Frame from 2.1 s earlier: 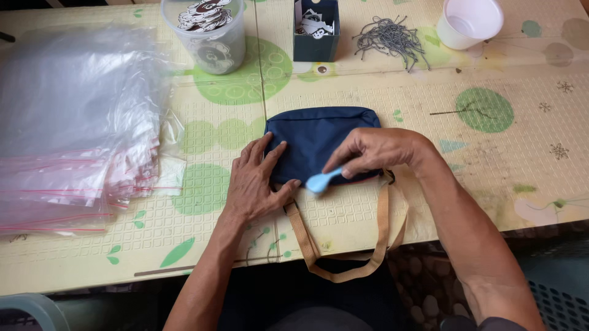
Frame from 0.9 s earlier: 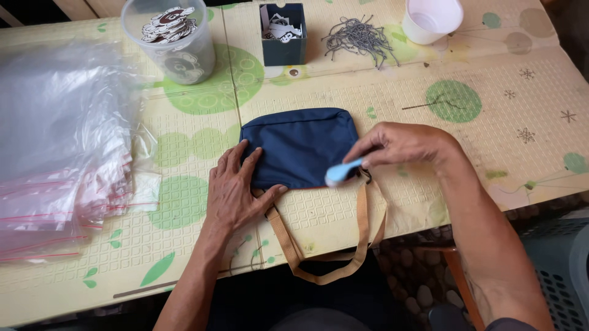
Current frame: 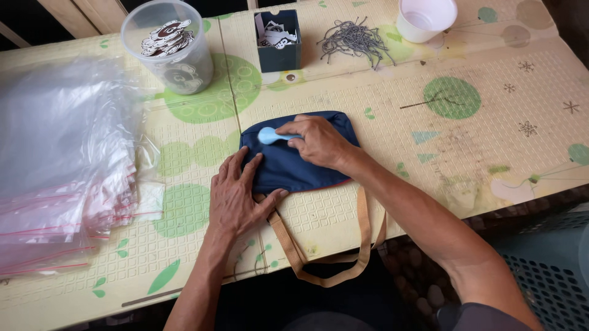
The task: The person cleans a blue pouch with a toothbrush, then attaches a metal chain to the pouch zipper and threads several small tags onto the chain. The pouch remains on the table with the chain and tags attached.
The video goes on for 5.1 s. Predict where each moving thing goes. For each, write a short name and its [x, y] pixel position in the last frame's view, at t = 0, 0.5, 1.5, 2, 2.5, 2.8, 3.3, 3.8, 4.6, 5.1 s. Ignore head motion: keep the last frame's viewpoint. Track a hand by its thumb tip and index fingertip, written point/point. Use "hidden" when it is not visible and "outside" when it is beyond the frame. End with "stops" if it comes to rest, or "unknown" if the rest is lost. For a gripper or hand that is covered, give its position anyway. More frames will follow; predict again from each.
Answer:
navy blue pouch with red zippers and tan strap: [294, 158] [298, 152] [300, 153] [303, 151] [306, 146] [304, 146] [302, 145] [301, 144] [305, 144] [301, 150]
light blue brush: [282, 137] [357, 152] [427, 173] [357, 195] [296, 190] [361, 172] [325, 172] [313, 169] [393, 162] [384, 153]
left hand: [284, 194]/[260, 156] [284, 193]/[260, 155] [296, 214]/[261, 157] [287, 168]/[277, 180] [284, 163]/[280, 174] [282, 159]/[278, 171] [280, 161]/[279, 172] [276, 160]/[275, 174] [315, 178]/[301, 173] [363, 168]/[358, 165]
right hand: [287, 140]/[275, 133] [368, 153]/[351, 150] [433, 186]/[426, 165] [364, 211]/[355, 193] [312, 208]/[296, 196] [374, 194]/[364, 178] [336, 186]/[329, 168] [329, 184]/[317, 176] [400, 173]/[398, 160] [380, 164]/[389, 156]

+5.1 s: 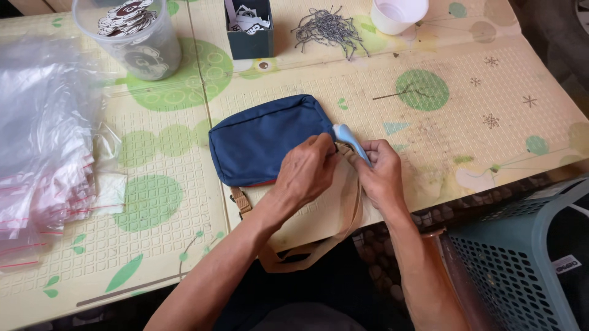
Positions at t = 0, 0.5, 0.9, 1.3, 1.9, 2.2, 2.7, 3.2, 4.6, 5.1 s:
light blue brush: [353, 143] [334, 145] [354, 133] [335, 144] [346, 151] [358, 153] [379, 161] [361, 180] [358, 148] [351, 170]
left hand: [333, 159]/[328, 155] [337, 155]/[331, 149] [315, 145]/[323, 143] [333, 155]/[324, 153] [325, 155]/[324, 152] [325, 155]/[324, 144] [341, 151]/[349, 153] [349, 155]/[346, 155] [346, 131]/[350, 128] [350, 131]/[355, 128]
right hand: [350, 154]/[359, 147] [339, 160]/[340, 153] [362, 144]/[357, 127] [344, 156]/[337, 140] [357, 156]/[344, 144] [367, 161]/[355, 150] [375, 174]/[383, 156] [367, 195]/[363, 183] [366, 164]/[361, 145] [362, 182]/[352, 171]

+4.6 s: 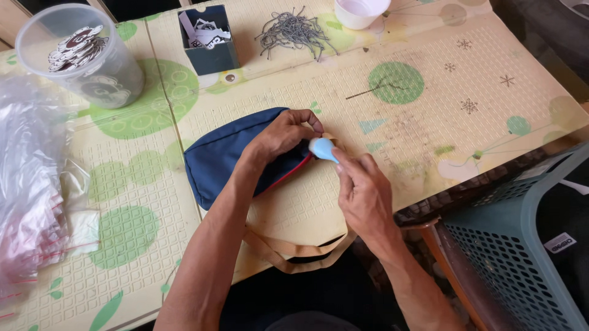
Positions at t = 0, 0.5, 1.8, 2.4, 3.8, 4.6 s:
navy blue pouch with red zippers and tan strap: [241, 154] [242, 153] [238, 169] [237, 166] [239, 165] [232, 169]
light blue brush: [329, 154] [327, 176] [288, 180] [202, 202] [228, 206] [316, 136]
left hand: [320, 135]/[324, 131] [324, 135]/[328, 131] [193, 207]/[205, 194] [181, 206]/[200, 194] [217, 218]/[202, 210] [229, 194]/[221, 187]
right hand: [340, 169]/[332, 151] [339, 188]/[328, 177] [297, 190]/[288, 176] [221, 212]/[204, 201] [243, 210]/[226, 200] [312, 144]/[321, 150]

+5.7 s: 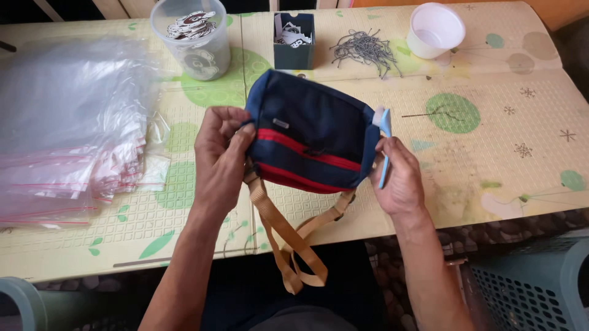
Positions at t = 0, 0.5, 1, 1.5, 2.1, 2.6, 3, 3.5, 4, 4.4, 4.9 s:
navy blue pouch with red zippers and tan strap: [311, 131] [299, 151] [297, 151] [301, 152] [297, 150] [299, 152] [297, 152] [298, 152] [301, 153] [304, 153] [309, 153]
light blue brush: [386, 147] [338, 114] [317, 120] [340, 168] [307, 163] [294, 121] [270, 158] [265, 170] [351, 161] [357, 170] [275, 187]
left hand: [248, 124]/[244, 116] [264, 167]/[255, 154] [262, 170]/[256, 158] [280, 181]/[256, 156] [280, 186]/[249, 146] [283, 193]/[234, 134] [282, 196]/[230, 133] [281, 198]/[246, 140] [282, 192]/[260, 159] [280, 179]/[271, 170] [278, 164]/[269, 180]
right hand: [388, 144]/[380, 153] [336, 122]/[337, 115] [330, 133]/[320, 123] [353, 160]/[338, 163] [321, 164]/[305, 160] [304, 125]/[292, 116] [283, 155]/[268, 149] [275, 167]/[262, 165] [369, 174]/[355, 154] [369, 185]/[361, 172] [287, 205]/[278, 192]

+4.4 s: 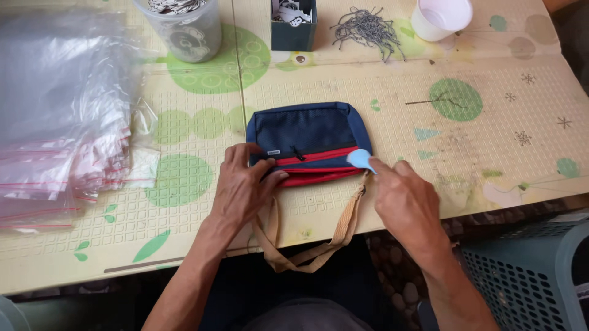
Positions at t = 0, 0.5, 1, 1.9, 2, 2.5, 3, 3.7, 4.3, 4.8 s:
light blue brush: [365, 163] [280, 183] [341, 181] [379, 183] [383, 161] [287, 124] [391, 97] [372, 182] [404, 162] [405, 143]
left hand: [284, 174]/[273, 163] [281, 157]/[272, 174] [282, 162]/[275, 176] [285, 165]/[282, 172] [280, 161]/[275, 158] [272, 144]/[239, 114] [270, 144]/[257, 113] [271, 142]/[253, 117] [269, 142]/[251, 110] [316, 186]/[315, 181]
right hand: [379, 179]/[370, 165] [294, 202]/[284, 189] [351, 190]/[341, 179] [389, 194]/[378, 179] [392, 171]/[384, 157] [298, 135]/[289, 123] [401, 105]/[393, 95] [381, 182]/[366, 177] [415, 179]/[408, 164] [406, 159]/[411, 155]

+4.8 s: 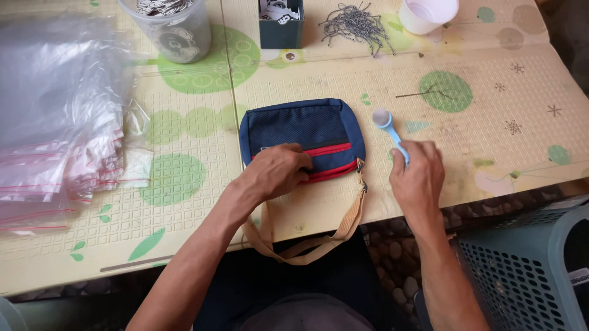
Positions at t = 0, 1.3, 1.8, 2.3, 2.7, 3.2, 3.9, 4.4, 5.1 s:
left hand: [307, 180]/[306, 175] [296, 158]/[301, 155] [338, 176]/[323, 166] [339, 175]/[320, 169] [345, 179]/[323, 168] [337, 184]/[329, 169] [318, 160]/[315, 157] [327, 166]/[318, 163] [329, 169]/[336, 161]
right hand: [395, 151]/[400, 146] [340, 150]/[356, 139] [352, 152]/[358, 131] [352, 152]/[360, 137] [351, 149]/[359, 140] [352, 148]/[360, 140] [343, 150]/[355, 128] [349, 148]/[352, 138] [346, 148]/[349, 137]

